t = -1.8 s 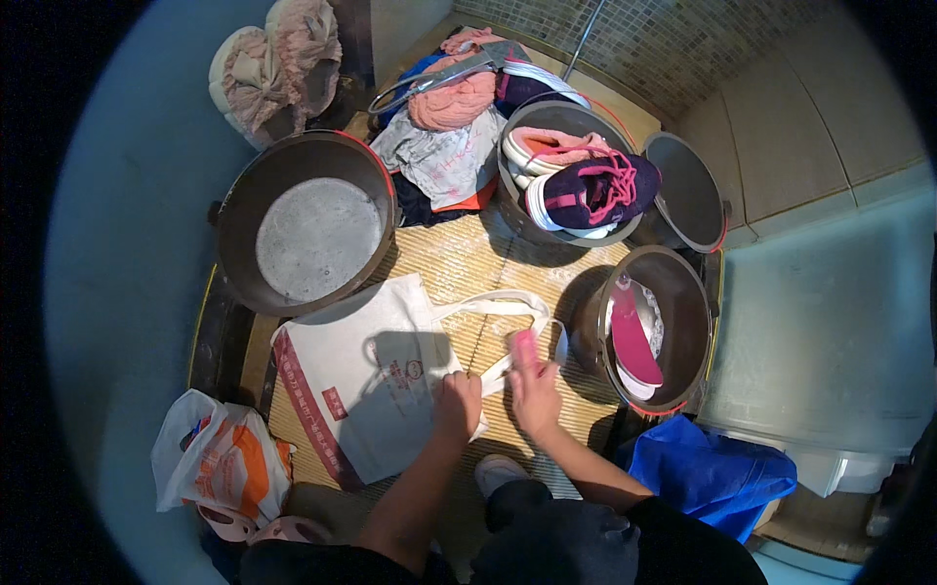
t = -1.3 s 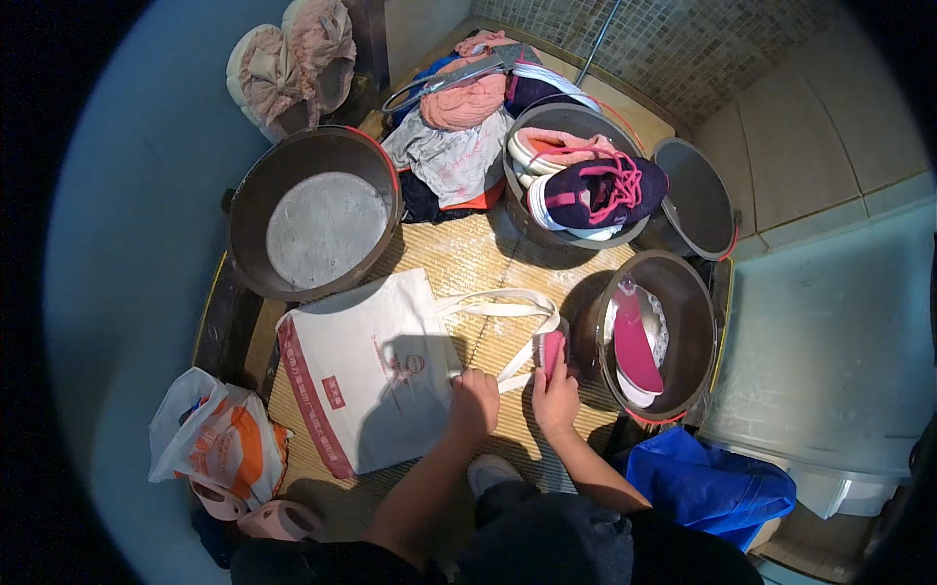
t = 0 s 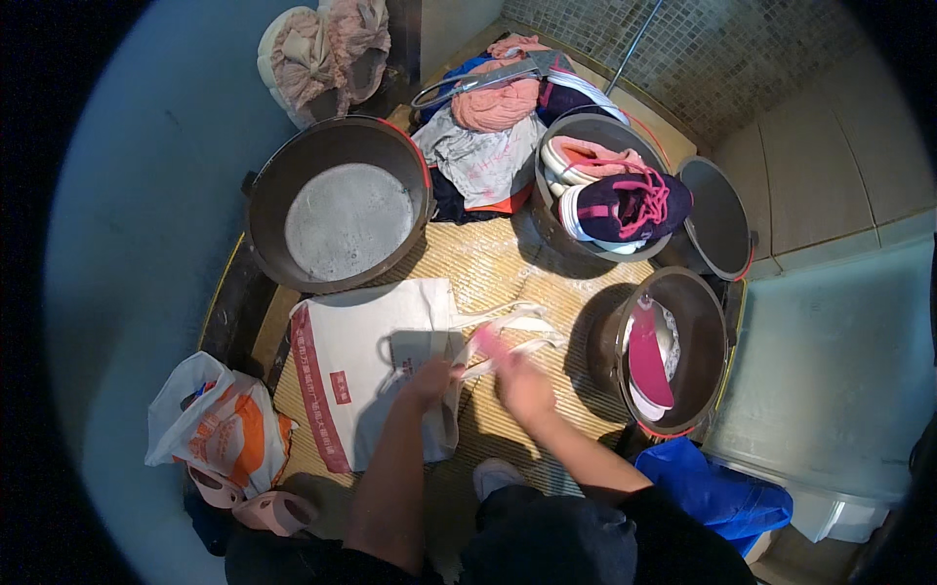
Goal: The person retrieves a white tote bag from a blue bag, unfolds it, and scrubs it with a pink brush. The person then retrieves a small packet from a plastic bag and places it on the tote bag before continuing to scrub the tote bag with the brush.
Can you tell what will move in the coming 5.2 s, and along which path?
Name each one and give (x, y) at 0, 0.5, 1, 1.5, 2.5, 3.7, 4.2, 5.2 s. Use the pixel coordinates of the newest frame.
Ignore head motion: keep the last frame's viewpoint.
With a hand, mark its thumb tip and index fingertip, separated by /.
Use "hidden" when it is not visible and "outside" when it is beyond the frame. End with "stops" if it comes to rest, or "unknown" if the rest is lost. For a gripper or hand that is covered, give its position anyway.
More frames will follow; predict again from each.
white printed tote bag: (373, 374) (376, 373) (380, 377) (379, 377) (385, 372) (478, 343) (472, 341) (487, 355)
pink scrub brush: (492, 345) (556, 336) (571, 281) (455, 295) (455, 277) (458, 271) (542, 329) (543, 309)
left hand: (461, 367)/(455, 377) (484, 367)/(466, 334) (492, 371)/(485, 370) (411, 379)/(423, 400) (466, 412)/(430, 404) (402, 386)/(382, 380) (404, 385)/(382, 379) (430, 401)/(416, 403)
right hand: (518, 358)/(516, 326) (529, 354)/(573, 329) (543, 300)/(544, 288) (462, 310)/(448, 285) (451, 308)/(472, 280) (465, 298)/(473, 284) (538, 346)/(577, 320) (550, 336)/(568, 299)

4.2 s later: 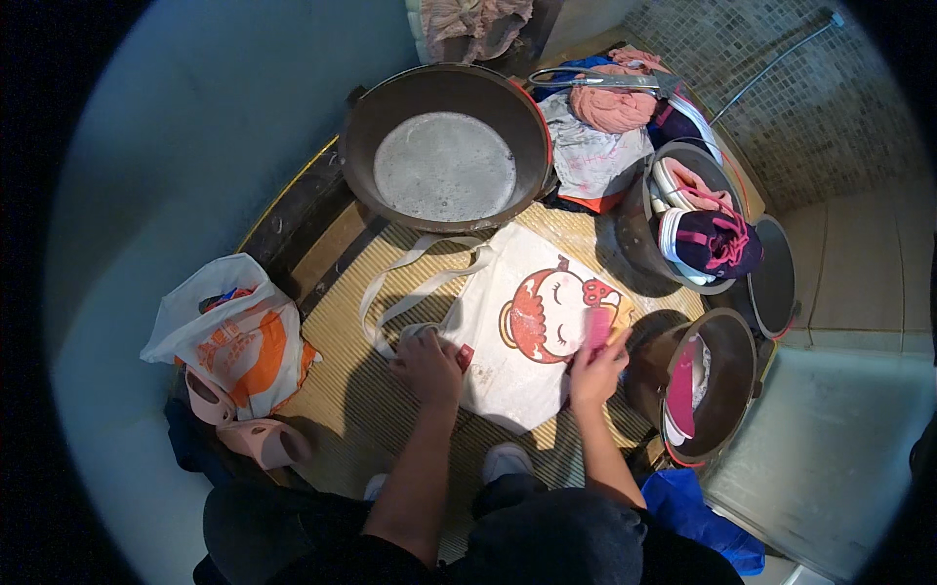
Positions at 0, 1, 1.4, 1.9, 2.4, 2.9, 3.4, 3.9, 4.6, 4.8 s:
white printed tote bag: (530, 322) (539, 339) (536, 322) (531, 331) stops
pink scrub brush: (597, 331) (604, 311) (562, 254) (559, 255) (561, 252) (525, 245) (448, 307) (568, 265) (513, 319) (588, 296)
left hand: (447, 345)/(427, 333) (468, 368)/(450, 366) (495, 364)/(486, 357) (463, 327)/(458, 297) (451, 318)/(442, 290) (445, 307)/(437, 290) (440, 304)/(441, 297) (446, 332)/(445, 296) (438, 327)/(438, 293) (435, 325)/(432, 292)
right hand: (589, 345)/(632, 332) (603, 339)/(630, 310) (558, 275)/(581, 243) (554, 279)/(561, 271) (556, 273)/(566, 239) (521, 263)/(523, 248) (489, 302)/(490, 275) (560, 293)/(562, 263) (525, 350)/(516, 327) (573, 323)/(580, 296)

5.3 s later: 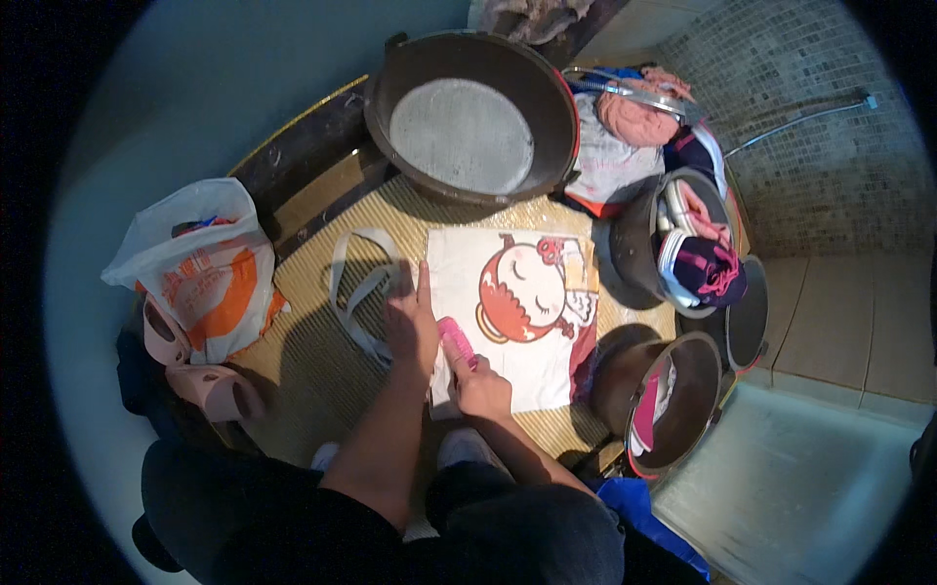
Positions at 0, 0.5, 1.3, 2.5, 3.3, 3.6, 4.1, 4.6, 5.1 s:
white printed tote bag: (509, 320) (503, 322) (504, 321) (501, 321) (511, 282) stops
pink scrub brush: (457, 342) (549, 300) (499, 228) (598, 292) (456, 329) (505, 314) (470, 313) (539, 256) (485, 314)
left hand: (416, 300)/(422, 265) (403, 302)/(407, 269) (413, 315)/(405, 291) (417, 307)/(398, 281) (444, 330)/(436, 303) (445, 335)/(436, 301) (441, 337)/(430, 305) (428, 347)/(410, 316) (432, 345)/(411, 312)
right hand: (485, 372)/(481, 345) (538, 332)/(543, 317) (499, 260)/(503, 257) (586, 309)/(612, 285) (492, 343)/(502, 318) (516, 335)/(533, 312) (484, 345)/(486, 321) (539, 290)/(541, 275) (489, 355)/(488, 329)

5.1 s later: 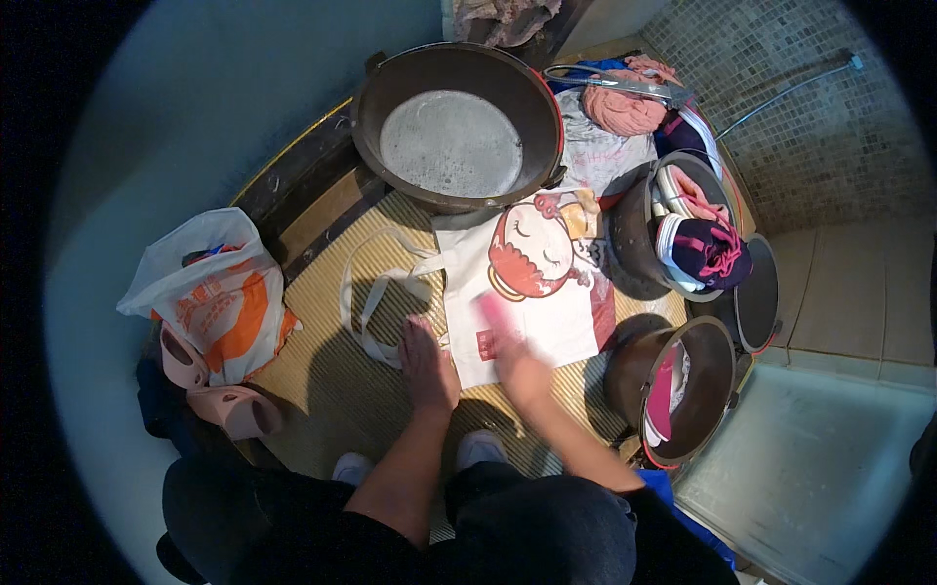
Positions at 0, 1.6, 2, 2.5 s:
white printed tote bag: (523, 285) (519, 285) (505, 286) (471, 291)
pink scrub brush: (496, 316) (521, 357) (489, 354) (513, 372)
left hand: (446, 349)/(424, 318) (454, 353)/(446, 356) (415, 338)/(408, 336) (497, 371)/(491, 346)
right hand: (503, 356)/(501, 331) (541, 390)/(549, 361) (510, 386)/(510, 370) (521, 396)/(519, 370)

